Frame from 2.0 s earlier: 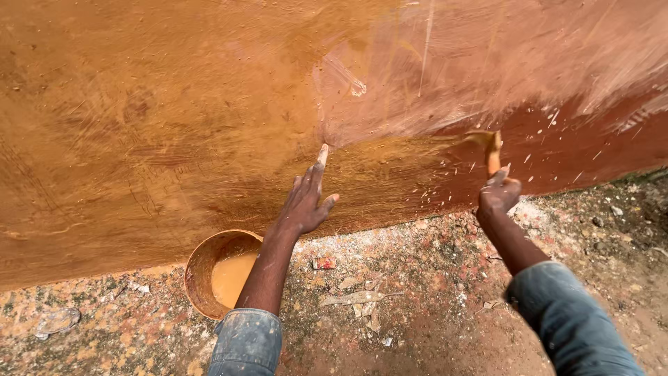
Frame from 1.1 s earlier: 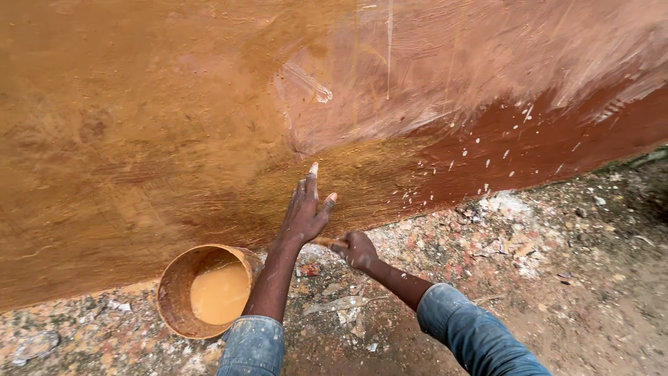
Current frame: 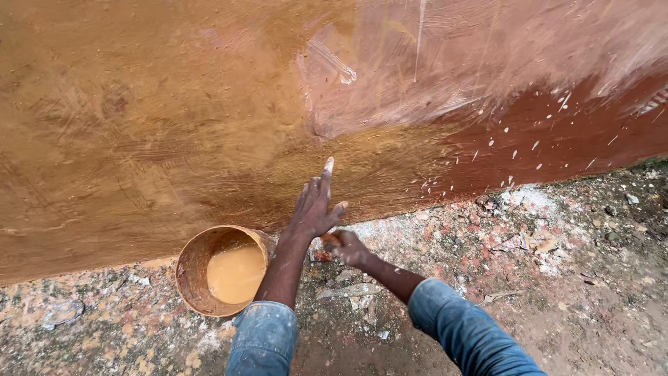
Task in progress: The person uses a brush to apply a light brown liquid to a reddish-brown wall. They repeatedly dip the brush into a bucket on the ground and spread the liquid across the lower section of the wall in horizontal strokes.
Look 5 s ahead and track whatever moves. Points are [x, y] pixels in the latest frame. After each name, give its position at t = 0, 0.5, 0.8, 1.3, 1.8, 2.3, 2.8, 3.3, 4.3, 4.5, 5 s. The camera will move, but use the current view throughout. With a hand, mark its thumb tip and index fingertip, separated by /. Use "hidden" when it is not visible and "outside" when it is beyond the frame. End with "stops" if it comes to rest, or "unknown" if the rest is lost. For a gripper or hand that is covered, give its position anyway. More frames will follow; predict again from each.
paintbrush with orange handle: [328, 239] [445, 173] [439, 198] [317, 243] [444, 231] [300, 262] [434, 217] [334, 221] [204, 268] [203, 284] [215, 260]
left hand: [347, 207]/[326, 166] [351, 207]/[338, 163] [341, 213]/[329, 171] [328, 218]/[316, 187] [330, 220]/[319, 192] [323, 224]/[311, 193] [335, 226]/[328, 199] [310, 224]/[301, 192] [138, 239]/[117, 231] [148, 259]/[131, 245] [160, 264]/[158, 240]
right hand: [327, 242]/[325, 238] [448, 185]/[441, 189] [426, 213]/[428, 216] [321, 252]/[316, 243] [427, 236]/[426, 236] [308, 272]/[304, 267] [425, 225]/[423, 235] [338, 238]/[338, 240] [234, 267]/[213, 265] [218, 285]/[221, 276] [229, 264]/[231, 258]

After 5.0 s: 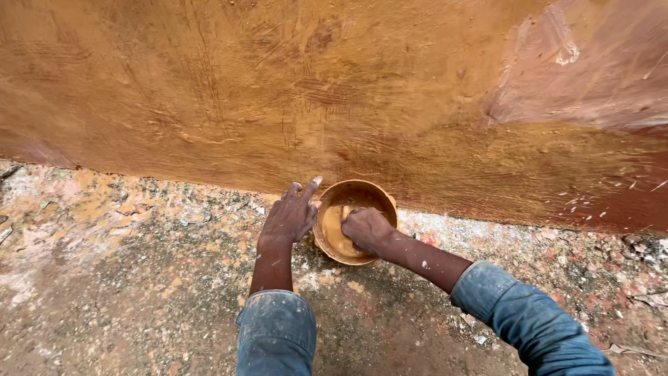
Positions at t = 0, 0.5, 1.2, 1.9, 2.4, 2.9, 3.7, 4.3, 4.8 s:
paintbrush with orange handle: [345, 216] [348, 232] [389, 233] [389, 237] [523, 149] [667, 188] [466, 169] [634, 185] [445, 206]
left hand: [312, 205]/[312, 182] [314, 210]/[311, 184] [376, 167]/[372, 130] [414, 136]/[402, 96] [497, 120]/[484, 85] [525, 136]/[512, 106] [523, 127]/[510, 109] [518, 143]/[498, 115] [514, 141]/[498, 122]
right hand: [358, 224]/[360, 219] [353, 247]/[356, 243] [424, 255]/[417, 238] [412, 244]/[413, 251] [523, 163]/[515, 170] [650, 195]/[630, 204] [480, 183]/[466, 182] [601, 197]/[601, 205] [448, 221]/[450, 219]

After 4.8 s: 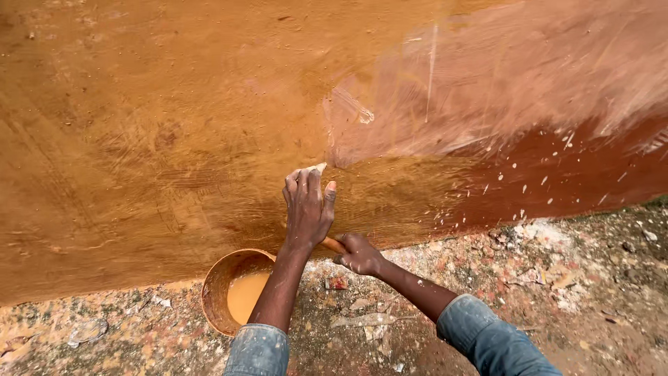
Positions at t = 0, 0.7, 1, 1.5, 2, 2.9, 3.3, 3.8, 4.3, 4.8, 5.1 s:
paintbrush with orange handle: [331, 243] [411, 189] [320, 248] [373, 206] [458, 224] [475, 200] [442, 207] [348, 254] [490, 223] [344, 272] [412, 238]
left hand: [334, 185]/[322, 171] [328, 183]/[317, 171] [325, 185]/[315, 168] [324, 188]/[314, 170] [358, 219]/[348, 194] [374, 224]/[366, 201] [374, 223]/[365, 199] [375, 195]/[367, 181] [369, 204]/[361, 194] [372, 222]/[365, 205] [368, 230]/[362, 210]
right hand: [335, 257]/[339, 254] [396, 212]/[390, 210] [317, 240]/[312, 235] [375, 223]/[370, 226] [456, 229]/[456, 227] [479, 215]/[469, 213] [426, 222]/[425, 221] [352, 267]/[352, 264] [475, 233]/[471, 236] [355, 279]/[355, 283] [416, 245]/[410, 249]

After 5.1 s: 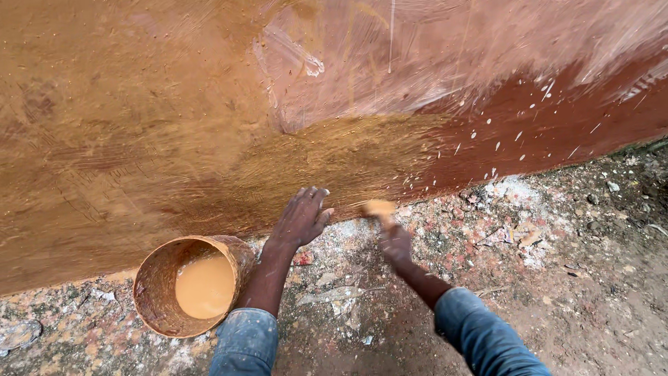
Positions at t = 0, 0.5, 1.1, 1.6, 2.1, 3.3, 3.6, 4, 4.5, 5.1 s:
paintbrush with orange handle: [383, 214] [421, 217] [261, 233] [202, 285] [183, 280] [243, 296] [275, 278] [349, 217] [429, 221] [310, 250]
left hand: [330, 212]/[323, 190] [299, 204]/[293, 188] [149, 204]/[113, 183] [143, 269]/[126, 236] [145, 332]/[110, 262] [210, 189]/[175, 166] [259, 162]/[234, 144] [320, 203]/[311, 205] [306, 210]/[299, 214] [304, 188]/[300, 196]
right hand: [387, 222]/[381, 226] [412, 229]/[417, 238] [279, 257]/[282, 243] [231, 285]/[225, 281] [206, 282]/[214, 280] [276, 306]/[289, 295] [307, 288]/[305, 295] [362, 232]/[359, 233] [420, 222]/[415, 225] [321, 255]/[322, 258]

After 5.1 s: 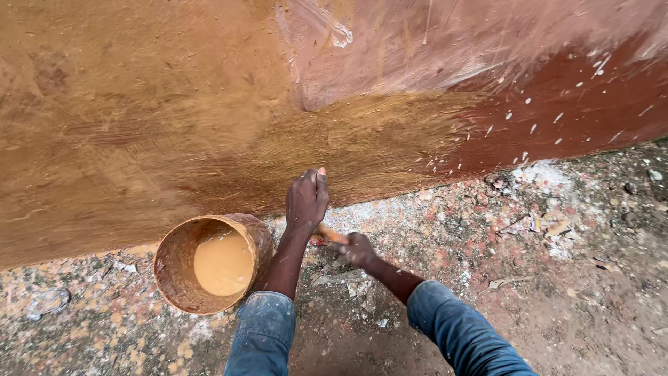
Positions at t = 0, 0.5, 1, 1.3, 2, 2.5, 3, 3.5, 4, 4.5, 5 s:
paintbrush with orange handle: [327, 233] [460, 208] [322, 242] [401, 212] [319, 222] [273, 218] [204, 280] [208, 286] [254, 189] [497, 128] [413, 144]
left hand: [322, 170]/[318, 178] [332, 177]/[326, 184] [340, 182]/[334, 174] [340, 183]/[336, 186] [294, 178]/[293, 173] [134, 202]/[137, 213] [123, 244]/[123, 245] [151, 229]/[142, 221] [128, 149]/[132, 147] [285, 131]/[278, 127] [296, 129]/[288, 124]
right hand: [338, 239]/[339, 241] [442, 217]/[440, 223] [329, 254]/[330, 255] [399, 229]/[401, 232] [325, 237]/[324, 241] [297, 240]/[299, 242] [230, 289]/[234, 286] [220, 292]/[229, 284] [280, 193]/[286, 201] [494, 151]/[488, 153] [422, 168]/[411, 170]

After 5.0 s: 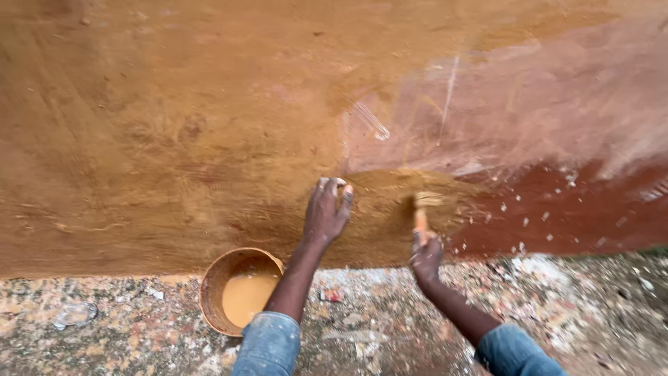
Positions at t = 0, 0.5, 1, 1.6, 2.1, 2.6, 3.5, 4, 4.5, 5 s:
paintbrush with orange handle: [421, 212] [327, 242] [402, 207] [330, 235] [368, 225] [440, 220] [427, 230] [419, 240] [355, 279] [455, 275]
left hand: [349, 186]/[341, 182] [346, 180]/[342, 179] [322, 179]/[322, 181] [319, 183]/[299, 166] [349, 201]/[330, 182] [346, 213]/[330, 200] [356, 222]/[341, 210] [361, 225]/[346, 213] [363, 225]/[350, 213] [398, 239]/[383, 221]
right hand: [428, 232]/[418, 233] [333, 256]/[335, 253] [413, 226]/[405, 228] [337, 245]/[330, 248] [373, 236]/[368, 236] [426, 232]/[425, 236] [424, 246]/[426, 248] [414, 255]/[418, 260] [359, 289]/[360, 287] [463, 285]/[467, 286]

